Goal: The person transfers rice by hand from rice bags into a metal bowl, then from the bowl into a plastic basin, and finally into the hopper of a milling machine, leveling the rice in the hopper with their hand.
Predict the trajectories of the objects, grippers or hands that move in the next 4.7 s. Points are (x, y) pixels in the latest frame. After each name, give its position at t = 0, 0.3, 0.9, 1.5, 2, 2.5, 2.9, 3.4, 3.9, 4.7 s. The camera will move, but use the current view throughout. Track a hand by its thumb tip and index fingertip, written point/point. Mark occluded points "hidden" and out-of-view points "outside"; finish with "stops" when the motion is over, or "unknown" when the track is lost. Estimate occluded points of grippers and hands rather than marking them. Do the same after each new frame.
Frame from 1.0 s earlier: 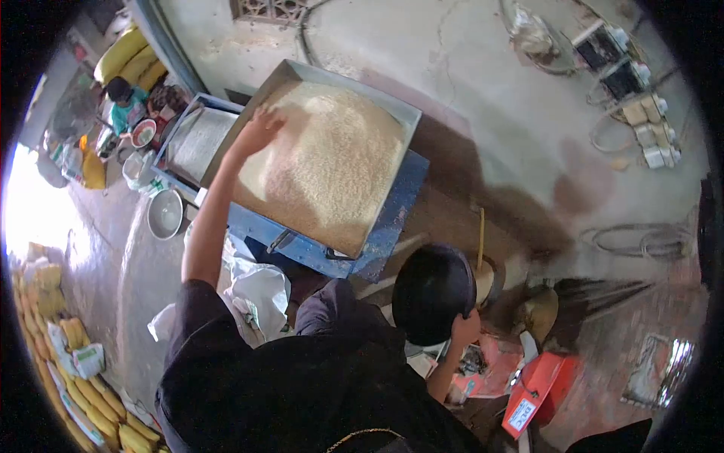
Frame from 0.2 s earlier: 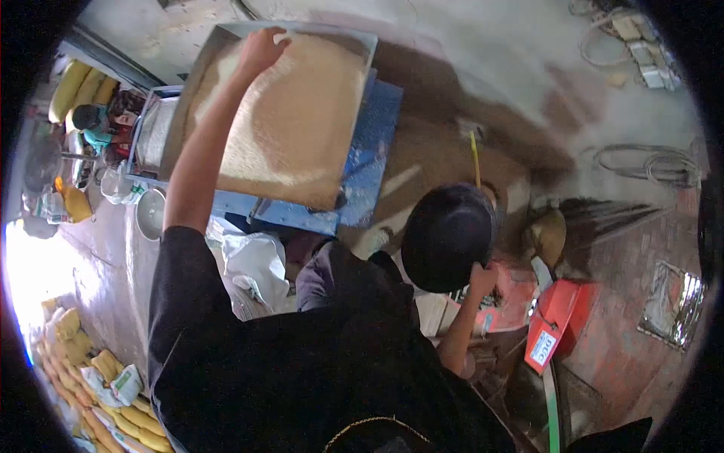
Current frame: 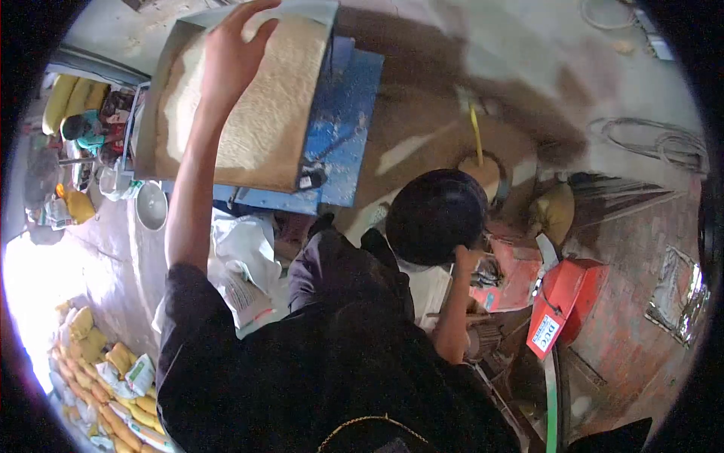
black plastic basin: (437, 217) (409, 216) (424, 255) (429, 254) (420, 241) (443, 223) hidden hidden hidden hidden
large stainless steel bowl: hidden hidden (416, 226) (406, 215) (379, 170) (394, 190) (435, 204) (463, 127) (180, 21) outside
left hand: (280, 20)/(276, 4) (386, 194)/(387, 192) (396, 229)/(392, 223) (384, 214)/(382, 212) (362, 192)/(353, 190) (368, 217)/(361, 210) (393, 225)/(390, 224) (367, 189)/(378, 179) (300, 119)/(315, 104) (269, 85)/(291, 70)
right hand: (460, 249)/(467, 247) (420, 248)/(418, 246) (407, 283)/(405, 280) (414, 280)/(412, 277) (408, 260)/(405, 260) (439, 230)/(428, 226) (483, 234)/(486, 229) (597, 165)/(602, 134) unknown

